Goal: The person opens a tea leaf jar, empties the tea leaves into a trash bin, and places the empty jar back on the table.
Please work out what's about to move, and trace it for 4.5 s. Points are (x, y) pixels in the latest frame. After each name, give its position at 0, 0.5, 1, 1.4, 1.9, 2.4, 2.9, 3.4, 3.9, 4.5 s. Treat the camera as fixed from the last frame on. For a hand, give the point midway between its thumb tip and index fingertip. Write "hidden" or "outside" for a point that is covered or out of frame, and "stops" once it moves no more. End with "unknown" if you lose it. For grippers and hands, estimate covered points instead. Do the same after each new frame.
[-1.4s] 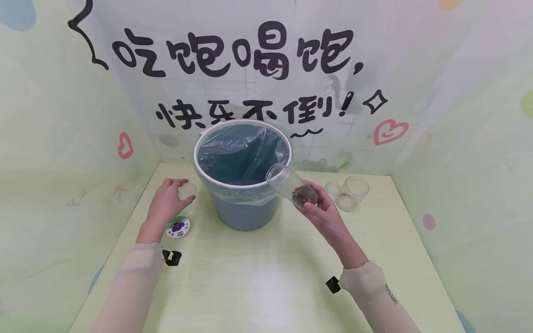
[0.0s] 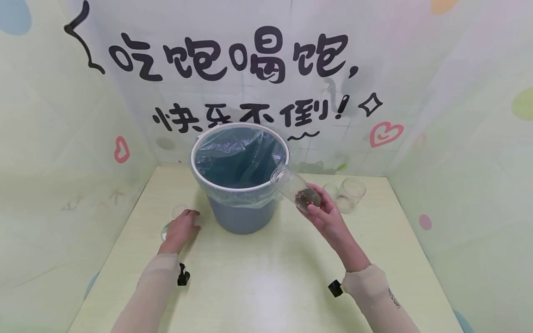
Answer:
tall clear tea jar: (296, 189) (297, 189) (297, 189) (298, 188) (300, 172) (300, 134) (293, 135) (291, 139) stops
left hand: (193, 219) (190, 205) (186, 173) (182, 159) (192, 161) stops
right hand: (300, 195) (302, 195) (303, 195) (302, 194) (307, 177) (311, 140) (305, 134) (304, 134) stops

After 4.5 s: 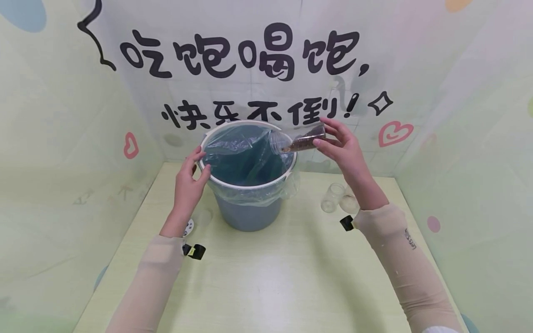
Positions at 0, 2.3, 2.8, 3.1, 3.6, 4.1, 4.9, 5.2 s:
tall clear tea jar: (297, 138) (293, 141) (291, 137) (291, 140) (291, 143) stops
right hand: (310, 130) (303, 127) (303, 124) (301, 126) (301, 128) stops

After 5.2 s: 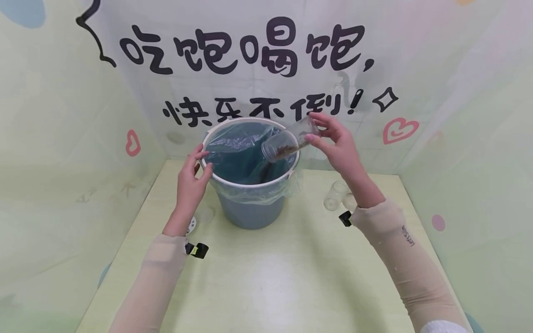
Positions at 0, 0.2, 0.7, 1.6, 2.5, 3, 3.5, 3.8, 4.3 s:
tall clear tea jar: (290, 140) (287, 138) (288, 140) (291, 144) (284, 146) (285, 157) (282, 141) (286, 133) (280, 138)
right hand: (301, 126) (300, 125) (299, 127) (296, 130) (288, 136) (286, 144) (298, 133) (302, 132) (293, 133)

